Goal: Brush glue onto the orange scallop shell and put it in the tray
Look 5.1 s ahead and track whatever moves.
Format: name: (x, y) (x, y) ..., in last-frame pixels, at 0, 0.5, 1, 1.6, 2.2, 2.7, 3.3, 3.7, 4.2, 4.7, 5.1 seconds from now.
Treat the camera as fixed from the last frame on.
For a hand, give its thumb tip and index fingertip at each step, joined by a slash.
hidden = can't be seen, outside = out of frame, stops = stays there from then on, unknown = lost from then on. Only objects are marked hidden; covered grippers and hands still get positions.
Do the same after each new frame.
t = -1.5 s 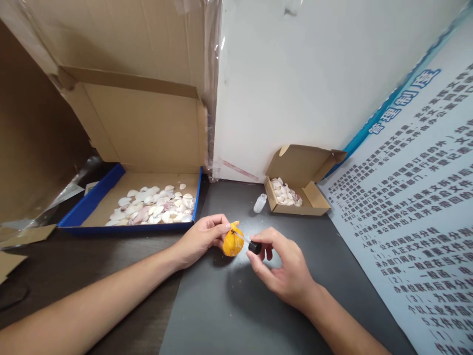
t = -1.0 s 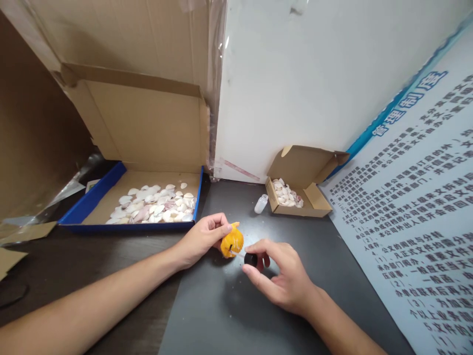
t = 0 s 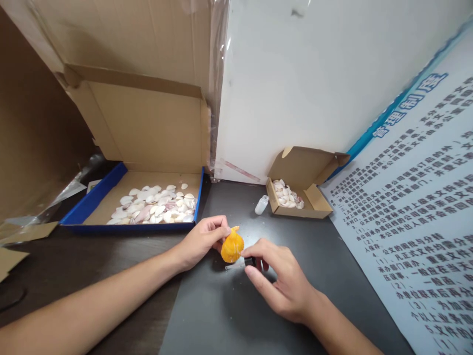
glue brush with black cap: (248, 259) (251, 255) (252, 253) (254, 253) (252, 268) (256, 251) (260, 251) (261, 251) (259, 238) (261, 249) (260, 253)
right hand: (251, 266)/(243, 257) (251, 265)/(247, 257) (251, 264)/(248, 255) (252, 263)/(251, 257) (253, 266)/(250, 263) (256, 257)/(254, 251) (259, 251)/(257, 250) (262, 250)/(260, 250) (262, 245)/(259, 239) (261, 247)/(261, 247) (257, 252)/(256, 251)

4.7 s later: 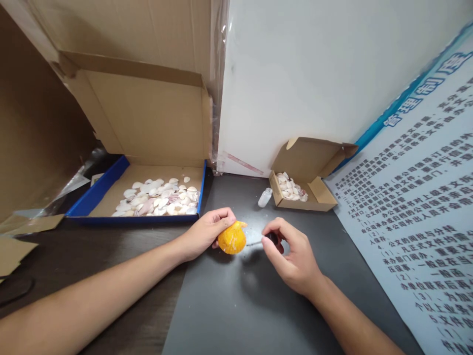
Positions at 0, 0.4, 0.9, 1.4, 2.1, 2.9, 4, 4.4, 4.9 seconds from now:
glue brush with black cap: (265, 241) (264, 244) (264, 236) (260, 233) (259, 232) (264, 244) (263, 239) (263, 245) (264, 235)
right hand: (265, 239)/(264, 239) (261, 243)/(260, 243) (260, 242)/(260, 238) (259, 241)/(256, 234) (261, 242)/(256, 234) (261, 244)/(259, 243) (260, 242)/(259, 243) (258, 245)/(260, 250) (260, 239)/(260, 240)

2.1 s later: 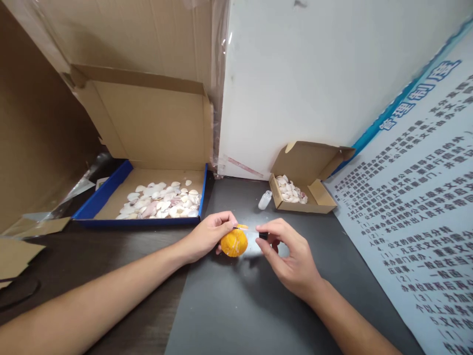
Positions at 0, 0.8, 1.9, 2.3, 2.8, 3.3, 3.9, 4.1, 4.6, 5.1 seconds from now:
orange scallop shell: (234, 242) (232, 239) (235, 238) (236, 238) (238, 237) (237, 236) (186, 204) (136, 193) (139, 200) (140, 201)
glue brush with black cap: (259, 234) (264, 246) (263, 241) (263, 247) (264, 237) (265, 247) (264, 230) (260, 234) (254, 239) (263, 228)
left hand: (241, 221)/(233, 231) (241, 221)/(232, 230) (240, 220)/(231, 228) (239, 220)/(232, 229) (240, 220)/(233, 230) (239, 219)/(232, 229) (188, 187)/(183, 197) (138, 177)/(135, 185) (144, 192)/(143, 195) (144, 190)/(142, 196)
right hand: (261, 244)/(256, 236) (261, 246)/(259, 245) (260, 244)/(259, 245) (258, 247)/(260, 252) (260, 241)/(260, 242) (258, 246)/(259, 254) (260, 233)/(255, 229) (253, 235)/(257, 244) (247, 241)/(247, 240) (257, 232)/(253, 225)

